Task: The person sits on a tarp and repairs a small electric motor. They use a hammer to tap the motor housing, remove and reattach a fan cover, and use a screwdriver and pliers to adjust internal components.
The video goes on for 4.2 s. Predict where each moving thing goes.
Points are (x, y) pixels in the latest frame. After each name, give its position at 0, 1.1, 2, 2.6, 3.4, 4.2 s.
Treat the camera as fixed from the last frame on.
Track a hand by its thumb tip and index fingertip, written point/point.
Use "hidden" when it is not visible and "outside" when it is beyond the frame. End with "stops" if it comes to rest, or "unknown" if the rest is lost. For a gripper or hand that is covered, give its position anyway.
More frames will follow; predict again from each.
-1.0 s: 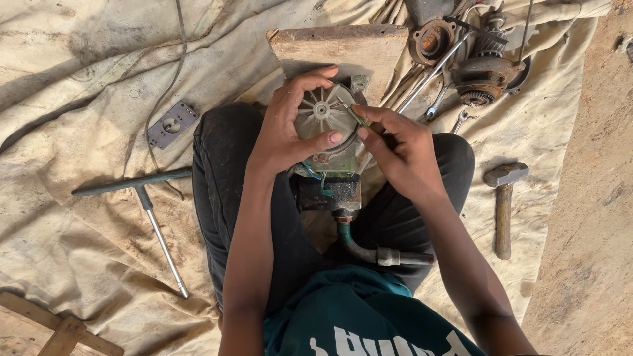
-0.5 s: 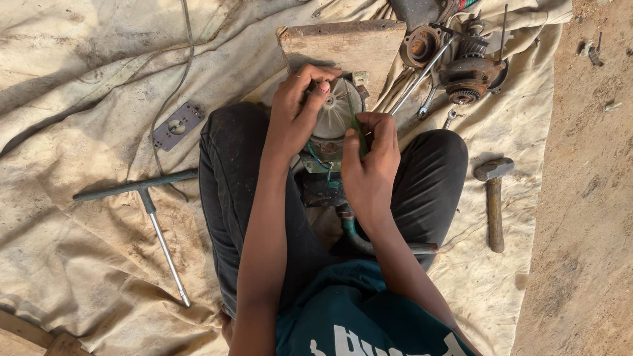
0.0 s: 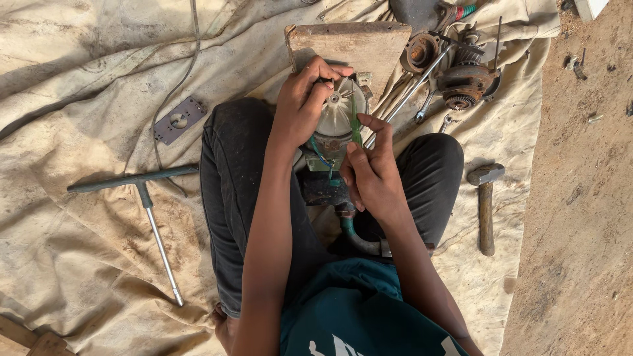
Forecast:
green-handled screwdriver: (355, 123) (365, 119) (333, 128) (309, 125) (316, 125) (398, 132)
left hand: (327, 83)/(331, 86) (320, 79)/(331, 80) (300, 76)/(315, 78) (304, 96)/(317, 98) (299, 72)/(313, 76) (301, 66)/(311, 73)
right hand: (352, 144)/(357, 120) (363, 134)/(362, 111) (328, 145)/(336, 107) (289, 143)/(326, 104) (299, 151)/(329, 108) (387, 143)/(392, 131)

